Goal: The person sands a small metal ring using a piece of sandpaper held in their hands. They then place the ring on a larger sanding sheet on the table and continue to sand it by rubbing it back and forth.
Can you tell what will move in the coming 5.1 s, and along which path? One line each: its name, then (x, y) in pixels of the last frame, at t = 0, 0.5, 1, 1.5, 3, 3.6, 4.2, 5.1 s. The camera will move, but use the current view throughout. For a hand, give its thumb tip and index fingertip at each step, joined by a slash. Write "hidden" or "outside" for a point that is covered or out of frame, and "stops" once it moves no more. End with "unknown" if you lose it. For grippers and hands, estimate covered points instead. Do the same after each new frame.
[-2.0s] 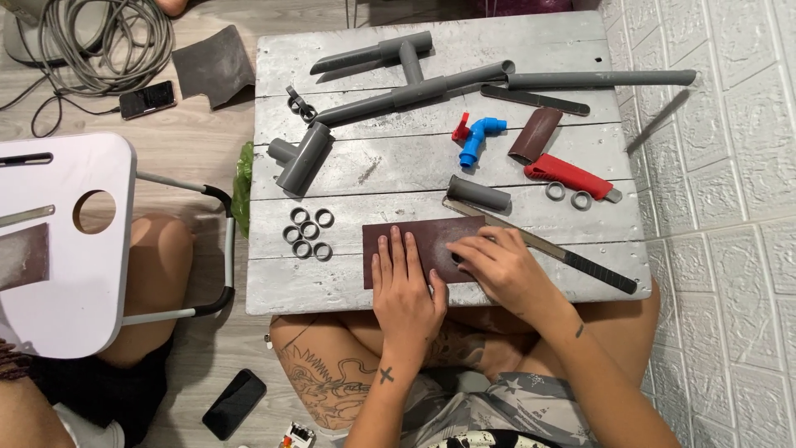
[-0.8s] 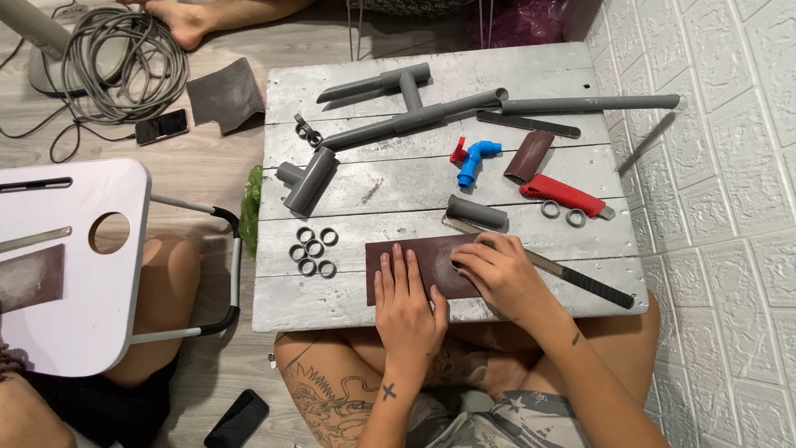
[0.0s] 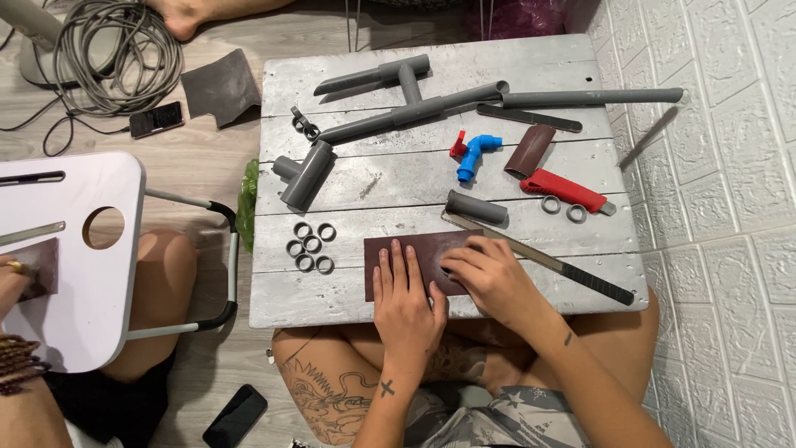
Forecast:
small gray ring: (449, 271) (450, 272) (451, 274) (458, 275) (464, 267) (458, 272) (454, 276) (462, 267)
right hand: (448, 273)/(444, 264) (451, 275)/(445, 267) (452, 278)/(448, 269) (458, 279)/(453, 269) (464, 271)/(459, 261) (455, 276)/(451, 267) (454, 279)/(449, 269) (460, 272)/(459, 262)

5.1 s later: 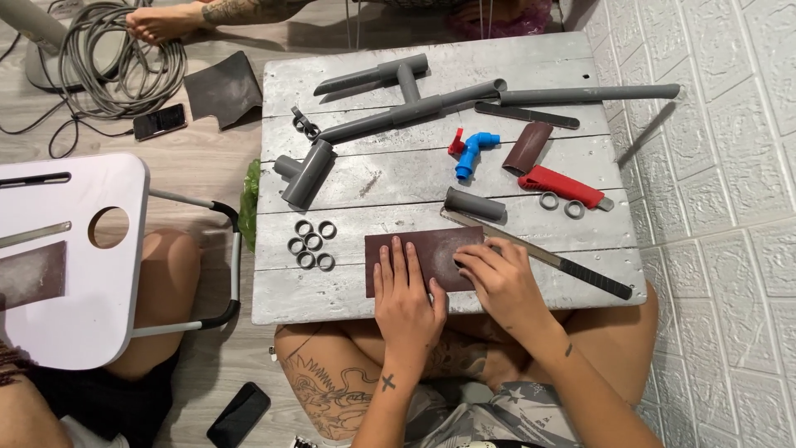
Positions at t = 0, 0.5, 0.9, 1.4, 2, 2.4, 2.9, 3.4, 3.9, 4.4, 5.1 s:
right hand: (460, 267)/(458, 257) (462, 263)/(459, 252) (451, 262)/(447, 231) (451, 263)/(446, 235) (457, 267)/(452, 239) (448, 264)/(443, 239) (450, 265)/(444, 250) (461, 270)/(453, 263) (457, 269)/(453, 260) (456, 270)/(449, 263) (455, 271)/(452, 253)

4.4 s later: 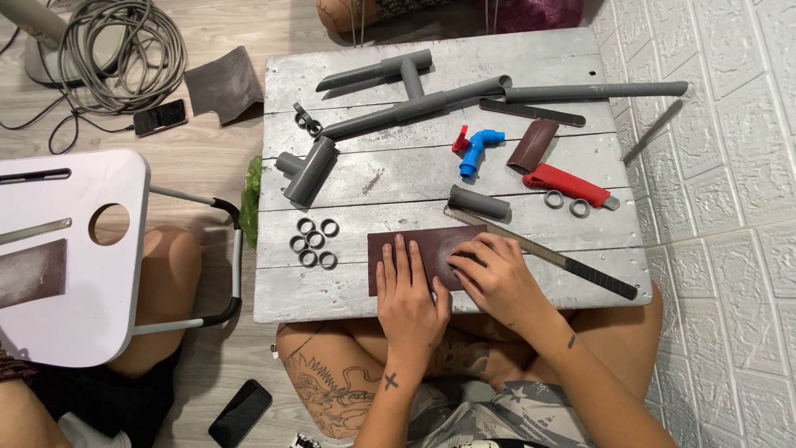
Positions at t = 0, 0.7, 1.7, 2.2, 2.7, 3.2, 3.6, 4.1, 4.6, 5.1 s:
small gray ring: (456, 265) (457, 261) (462, 257) (463, 257) (459, 257) (457, 257) (459, 252) (459, 250) (462, 248) (450, 247)
right hand: (458, 270)/(452, 262) (458, 271)/(455, 253) (464, 267)/(456, 246) (464, 265)/(457, 245) (459, 266)/(453, 247) (459, 266)/(453, 247) (459, 260)/(454, 244) (458, 258)/(454, 241) (461, 254)/(458, 243) (454, 251)/(449, 245)

